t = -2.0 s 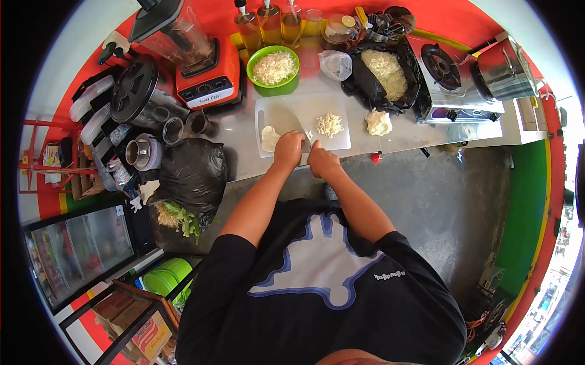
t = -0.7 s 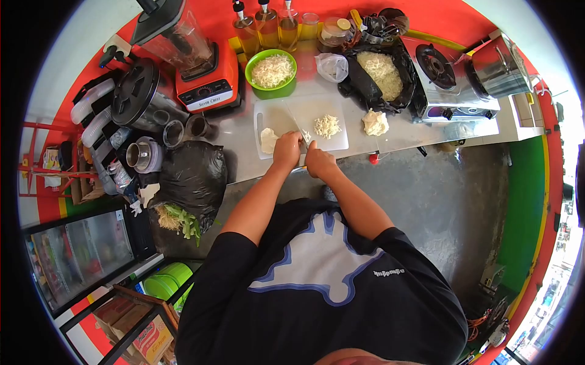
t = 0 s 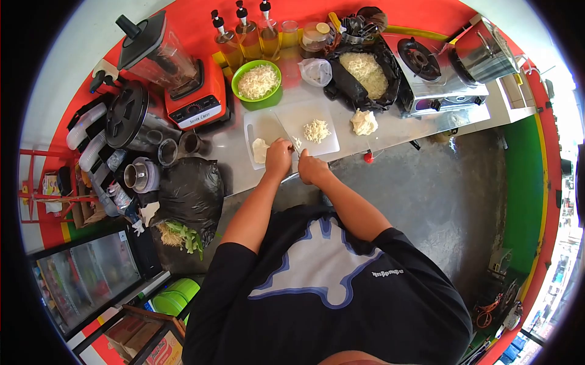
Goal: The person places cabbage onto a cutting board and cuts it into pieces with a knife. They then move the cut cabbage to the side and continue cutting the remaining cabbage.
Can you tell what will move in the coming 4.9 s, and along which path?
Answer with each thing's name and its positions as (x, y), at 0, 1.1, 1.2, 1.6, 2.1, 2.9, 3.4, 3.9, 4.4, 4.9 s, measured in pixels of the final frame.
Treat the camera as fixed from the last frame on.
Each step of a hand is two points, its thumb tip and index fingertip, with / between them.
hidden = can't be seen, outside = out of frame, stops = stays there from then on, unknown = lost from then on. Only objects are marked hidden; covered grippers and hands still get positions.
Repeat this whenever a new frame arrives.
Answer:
right hand: (306, 171)/(308, 156) (305, 166)/(306, 153) (310, 163)/(311, 154) (309, 160)/(315, 152) (312, 168)/(313, 156) (308, 172)/(310, 156) (307, 170)/(308, 157) (304, 171)/(307, 154) (305, 168)/(308, 153) (305, 166)/(306, 154)

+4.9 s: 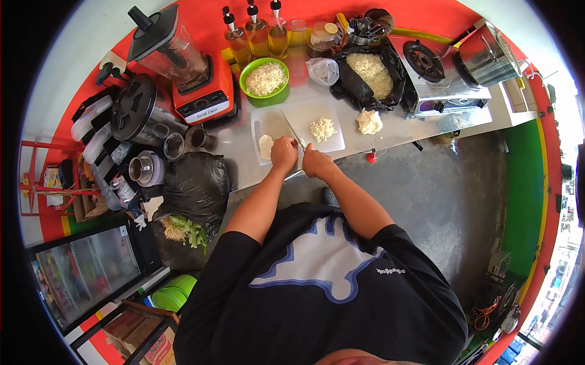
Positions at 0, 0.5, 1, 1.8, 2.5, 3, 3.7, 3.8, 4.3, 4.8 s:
kitchen knife: (294, 132) (301, 128) (300, 136) (318, 133) (337, 130) (323, 135) (299, 140) (299, 142) (309, 145) (289, 134)
pale cabbage leaf piece: (266, 146) (266, 146) (269, 145) (276, 148) (281, 144) (284, 142) (297, 135) stops
left hand: (294, 141)/(296, 143) (295, 143)/(295, 143) (269, 148)/(269, 139) (317, 150)/(331, 138) (278, 138)/(282, 120) (279, 149)/(277, 139) (291, 143)/(290, 135) (290, 144)/(288, 134) stops
right hand: (311, 163)/(312, 151) (311, 157)/(316, 149) (314, 161)/(321, 155) (341, 150)/(343, 142) (360, 148)/(363, 141) (342, 154)/(345, 151) (318, 161)/(323, 153) (320, 164)/(323, 152) (336, 160)/(335, 154) (317, 153)/(315, 142)

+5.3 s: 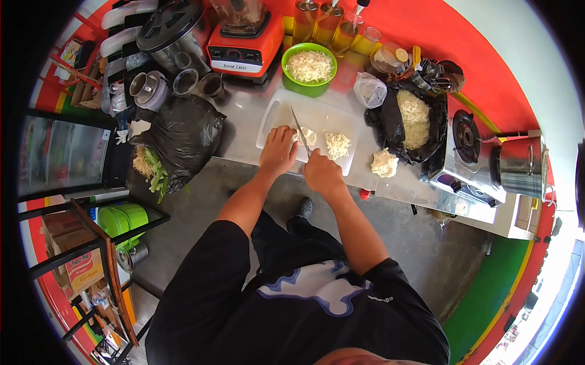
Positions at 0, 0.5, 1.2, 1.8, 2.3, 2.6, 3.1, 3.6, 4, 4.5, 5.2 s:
kitchen knife: (301, 132) (300, 141) (298, 133) (308, 127) (301, 128) (294, 128) (326, 144) (310, 137) (308, 142) (307, 132) (307, 132)
pale cabbage leaf piece: (306, 136) (307, 135) (307, 135) (306, 134) (289, 129) (282, 126) stops
folded cabbage strip: hidden (293, 134) (293, 139) (292, 137) (280, 131) (274, 127) (305, 136) hidden hidden hidden hidden
left hand: (297, 141)/(295, 130) (295, 142)/(294, 133) (292, 141)/(291, 134) (291, 139)/(290, 131) (282, 133)/(283, 129) (277, 126)/(277, 123) (302, 140)/(306, 132) (297, 141)/(305, 134) (296, 142)/(304, 133) stops
right hand: (311, 163)/(318, 159) (305, 173)/(312, 162) (301, 168)/(310, 165) (307, 163)/(317, 158) (295, 161)/(305, 159) (293, 159)/(304, 157) (322, 173)/(330, 172) (308, 170)/(317, 167) (308, 172)/(315, 166) (308, 167)/(316, 160) (307, 171)/(314, 166)

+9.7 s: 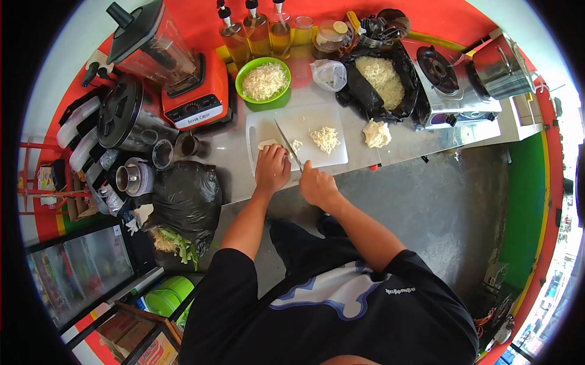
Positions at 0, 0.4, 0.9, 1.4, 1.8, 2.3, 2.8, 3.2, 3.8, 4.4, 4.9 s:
kitchen knife: (289, 145) (286, 141) (293, 148) (309, 143) (317, 145) (308, 149) (302, 146) (301, 145) (302, 149) (299, 143) (300, 148)
folded cabbage strip: hidden hidden (265, 159) (288, 164) (302, 159) (305, 156) (304, 154) (304, 156) (303, 154) (302, 155) (294, 159)
left hand: (287, 156)/(287, 153) (288, 156)/(287, 152) (263, 157)/(263, 150) (283, 168)/(283, 162) (298, 162)/(301, 154) (301, 159)/(305, 156) (298, 158)/(303, 156) (300, 159)/(302, 156) (297, 156)/(299, 156) stops
right hand: (309, 177)/(311, 168) (303, 173)/(308, 164) (303, 178)/(312, 173) (321, 172)/(329, 166) (330, 173)/(336, 166) (328, 180)/(332, 172) (324, 176)/(325, 166) (320, 173)/(322, 163) (320, 178)/(321, 168) (317, 174)/(319, 164) (317, 182)/(321, 166)

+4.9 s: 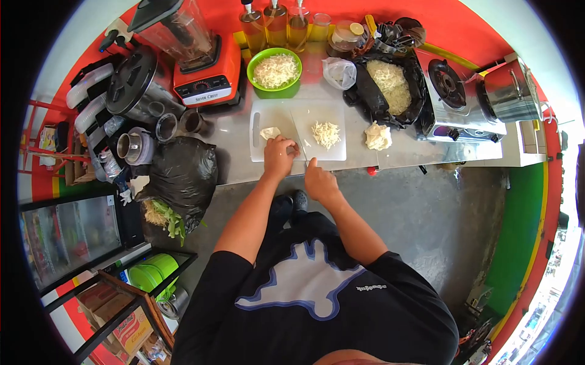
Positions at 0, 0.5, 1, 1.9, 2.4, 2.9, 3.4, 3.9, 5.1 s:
kitchen knife: (301, 140) (299, 141) (297, 136) (295, 135) (295, 136) (294, 138) (293, 133) (312, 133) (306, 137)
pale cabbage leaf piece: (270, 133) (270, 133) (270, 133) (270, 133) (270, 133) (270, 133) (271, 135) (273, 137) (281, 140)
folded cabbage strip: (293, 150) (291, 152) (290, 153) (289, 151) (290, 151) (293, 150) (304, 145) (321, 146) hidden
left hand: (297, 151)/(296, 147) (297, 150)/(295, 146) (295, 151)/(295, 148) (293, 150)/(292, 148) (293, 149)/(292, 147) (293, 149)/(292, 147) (267, 143)/(267, 132) (274, 147)/(270, 143) (287, 154)/(296, 141)
right hand: (313, 175)/(319, 160) (308, 173)/(313, 162) (306, 169)/(311, 163) (304, 169)/(311, 158) (304, 171)/(311, 155) (303, 173)/(308, 164) (304, 164)/(309, 158) (318, 166)/(323, 158) (313, 168)/(322, 165)

